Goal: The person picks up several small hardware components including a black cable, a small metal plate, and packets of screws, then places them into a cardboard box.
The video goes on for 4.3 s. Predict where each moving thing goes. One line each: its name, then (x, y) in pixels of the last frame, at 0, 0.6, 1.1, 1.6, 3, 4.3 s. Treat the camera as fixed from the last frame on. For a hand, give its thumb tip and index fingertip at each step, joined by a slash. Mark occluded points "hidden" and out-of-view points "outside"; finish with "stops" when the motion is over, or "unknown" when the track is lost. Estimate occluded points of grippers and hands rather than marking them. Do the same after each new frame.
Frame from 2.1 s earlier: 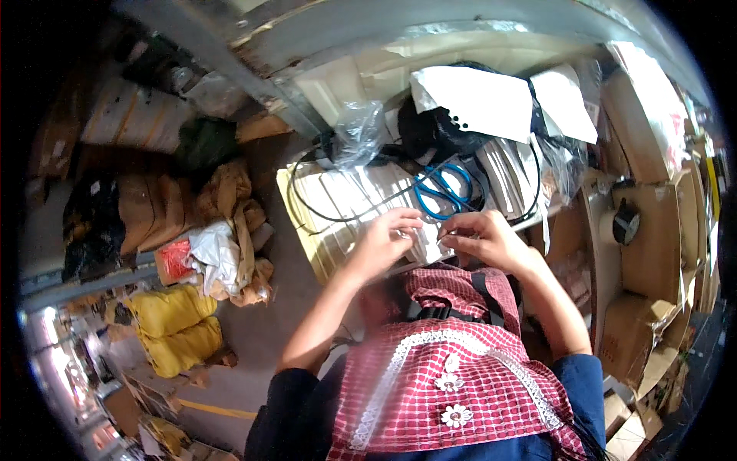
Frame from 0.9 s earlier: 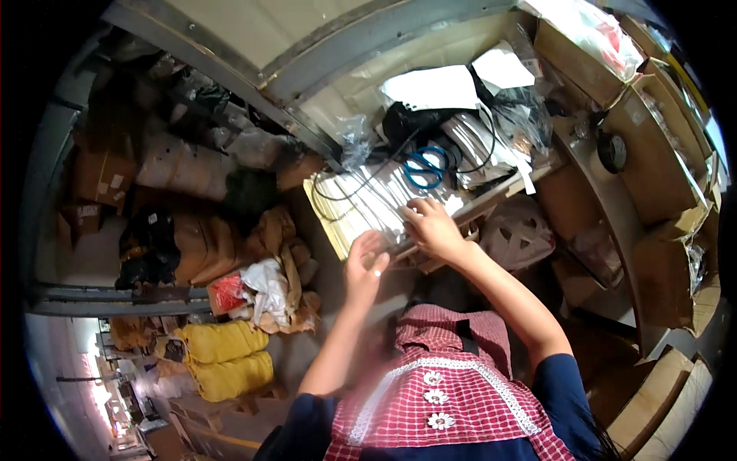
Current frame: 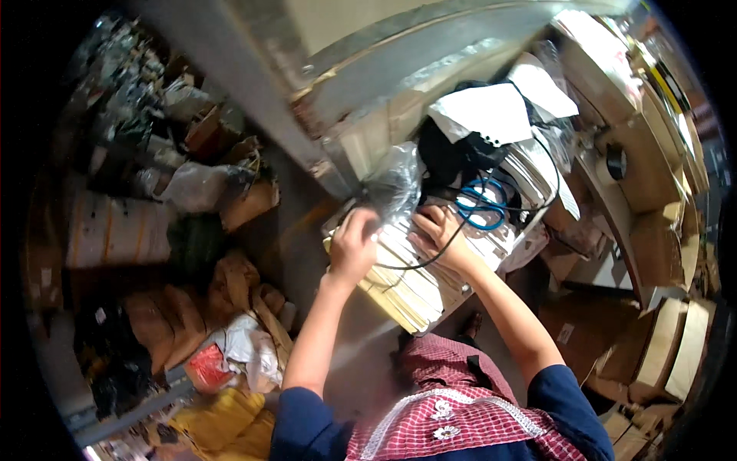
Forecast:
white sheet of sticker labels: (481, 113) (481, 113) (481, 113) (481, 113) (590, 216) hidden
left hand: (376, 227)/(373, 219) (374, 215)/(373, 198) (467, 264)/(472, 219) (576, 335)/(584, 308) (574, 239)/(563, 214) (662, 407)/(670, 395)
right hand: (415, 238)/(414, 217) (420, 236)/(417, 219) (528, 353)/(534, 342) (513, 419)/(523, 410) (522, 405)/(525, 401) (600, 410)/(598, 408)

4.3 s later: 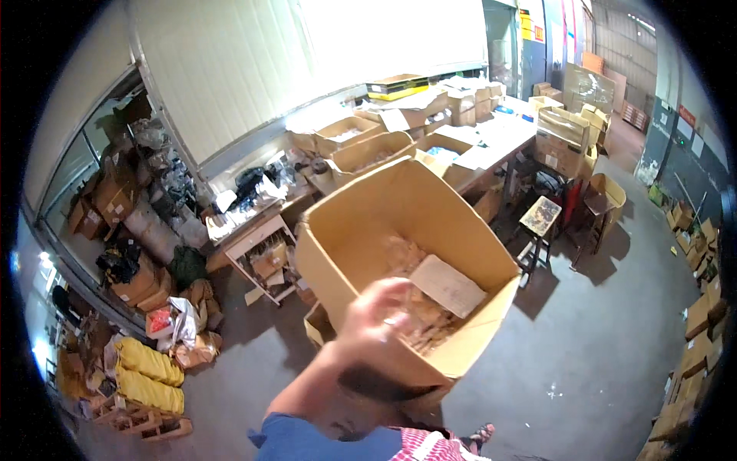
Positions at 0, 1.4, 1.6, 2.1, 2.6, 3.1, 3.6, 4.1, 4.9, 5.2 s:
white sheet of sticker labels: hidden (360, 125) (349, 132) (328, 154) (391, 96) (445, 158) (432, 123) (438, 157) (450, 138) (450, 138)
left hand: (406, 318)/(406, 282) (372, 126)/(348, 135) (356, 129)/(339, 137) (317, 143)/(317, 151) (406, 85)/(391, 84) (464, 146)/(451, 154) (449, 106)/(432, 113) (465, 152)/(450, 153) (491, 135)/(487, 132) (493, 134)/(488, 131)
right hand: outside (577, 269)/(575, 268) (560, 233)/(558, 230) (531, 233)/(529, 233) (501, 135)/(500, 128) (496, 140)/(490, 138) (493, 141)/(488, 134) (499, 148)/(494, 143) (501, 141)/(499, 140) (500, 132)/(498, 130)

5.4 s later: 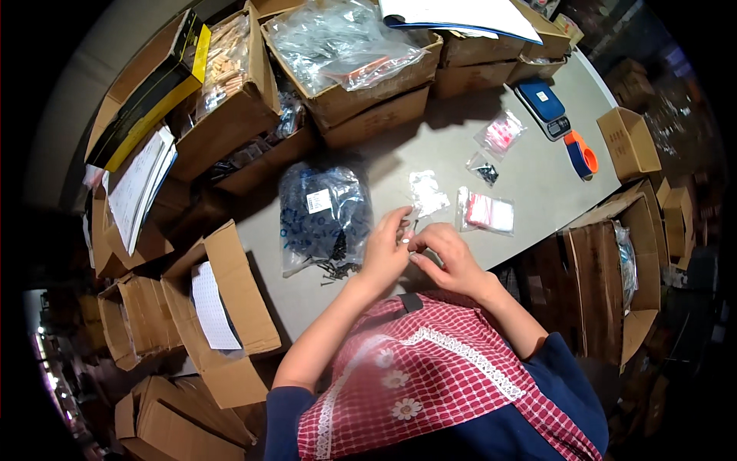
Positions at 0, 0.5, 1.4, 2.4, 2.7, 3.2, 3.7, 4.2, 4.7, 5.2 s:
small clear zip bag: (409, 227) (408, 219) (410, 230) (410, 234) (398, 245) stops
small clear zip bag: (430, 196) (430, 196) (430, 196) (428, 193) (425, 212) (416, 234) (419, 221) (408, 233) (407, 240) (410, 252)
left hand: (408, 235)/(410, 210) (396, 236)/(394, 214) (410, 247)/(408, 206) (407, 255)/(415, 242) (400, 233)/(400, 209) (409, 231)/(406, 223) (402, 221)/(400, 216) (396, 227)/(403, 213) (402, 234)/(405, 206) (408, 245)/(407, 227)
right hand: (417, 260)/(417, 248) (435, 228)/(437, 227) (421, 251)/(414, 238) (444, 200)/(440, 187) (438, 209)/(433, 178) (425, 230)/(428, 184) (428, 214)/(432, 188) (424, 227)/(424, 218) (415, 239)/(420, 233) (443, 198)/(447, 177)

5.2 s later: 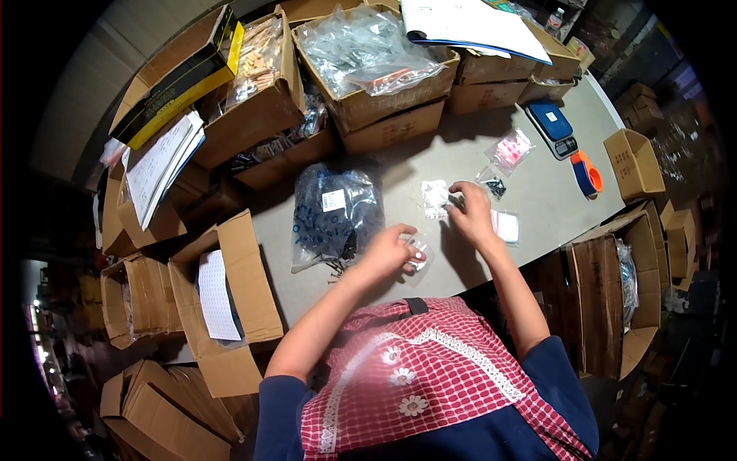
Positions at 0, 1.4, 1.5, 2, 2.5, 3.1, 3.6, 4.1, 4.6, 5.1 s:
white sheet of sticker labels: (217, 296) (217, 296) (217, 296) (221, 292) (215, 270) (366, 205) (377, 185) (381, 184) (389, 235) (382, 245)
small clear zip bag: (417, 258) (434, 259) stops
left hand: (415, 251)/(415, 234) (270, 273)/(279, 258) (230, 280)/(236, 266) (213, 301)/(192, 295) (224, 284)/(215, 281) (395, 276)/(396, 248) (362, 241)/(335, 203) (370, 225)/(363, 211) (373, 285)/(371, 253) (359, 241)/(384, 251)
right hand: (452, 209)/(457, 189) (443, 214)/(438, 201) (436, 211)/(438, 201) (429, 217)/(435, 204) (437, 201)/(443, 201) (423, 216)/(408, 207) (398, 204)/(400, 192) (378, 215)/(380, 188) (405, 223)/(413, 184) (392, 252)/(391, 237)

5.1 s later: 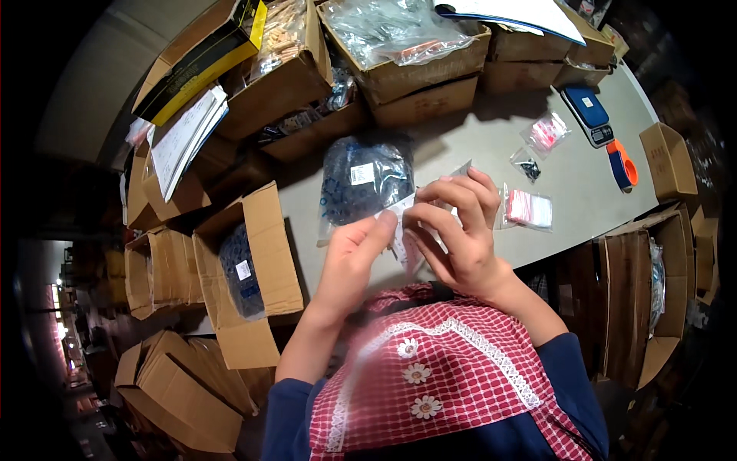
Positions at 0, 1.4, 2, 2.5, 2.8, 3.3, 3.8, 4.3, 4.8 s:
white sheet of sticker labels: (410, 221) (385, 216) (407, 220) (413, 221) (414, 224) (382, 215) (351, 206) (322, 198) (312, 216)
left hand: (385, 214)/(412, 227) (323, 204)/(352, 214) (408, 227)/(392, 191) (410, 227)/(392, 198) (415, 228)/(398, 194) (413, 220)/(392, 191) (408, 214)/(396, 191) (280, 209)/(265, 185) (275, 226)/(266, 208)
right hand: (420, 228)/(419, 211) (495, 186)/(493, 179) (429, 218)/(426, 214) (424, 224)/(427, 214) (427, 221)/(429, 211) (425, 222)/(427, 212) (434, 211)/(427, 211) (468, 192)/(464, 186) (448, 180)/(442, 170)

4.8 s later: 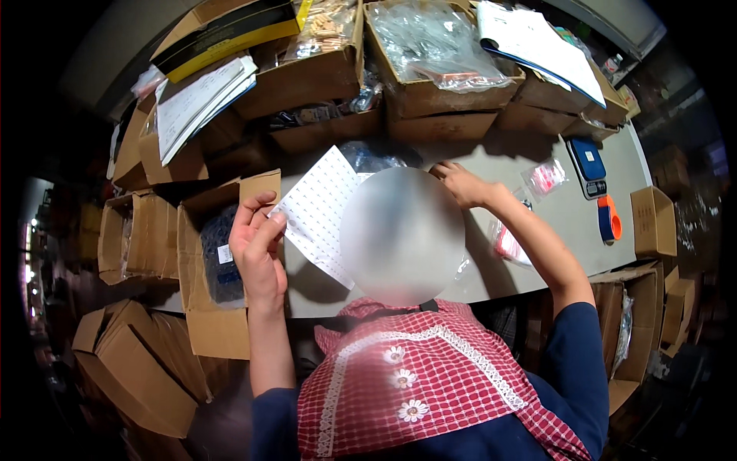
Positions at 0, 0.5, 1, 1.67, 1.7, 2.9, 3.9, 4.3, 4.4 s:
white sheet of sticker labels: (322, 214) (326, 218) (335, 222) (388, 233) (394, 236) (400, 262) (293, 202) (285, 205) (301, 202)
small packet of black screws: (525, 204) (525, 204) (525, 204) (522, 199) (518, 200) (487, 198) stops
pack of red-striped zip bags: (511, 244) (511, 244) (511, 244) (511, 244) (511, 244) (511, 244) (506, 246) (539, 216) (542, 203)
left hand: (278, 217)/(270, 195) (279, 218)/(272, 199) (292, 219)/(279, 193) (357, 220)/(345, 189) (365, 220)/(354, 189) (406, 230)/(403, 202) (232, 197)/(229, 180) (230, 194)/(232, 183) (252, 188)/(249, 172)
right hand: (444, 203)/(440, 192) (453, 206)/(453, 202) (446, 234)/(447, 225) (515, 211)/(524, 200) (511, 211)/(520, 200) (426, 245)/(432, 237) (497, 225)/(505, 196) (531, 225)/(552, 207) (528, 215)/(548, 195)

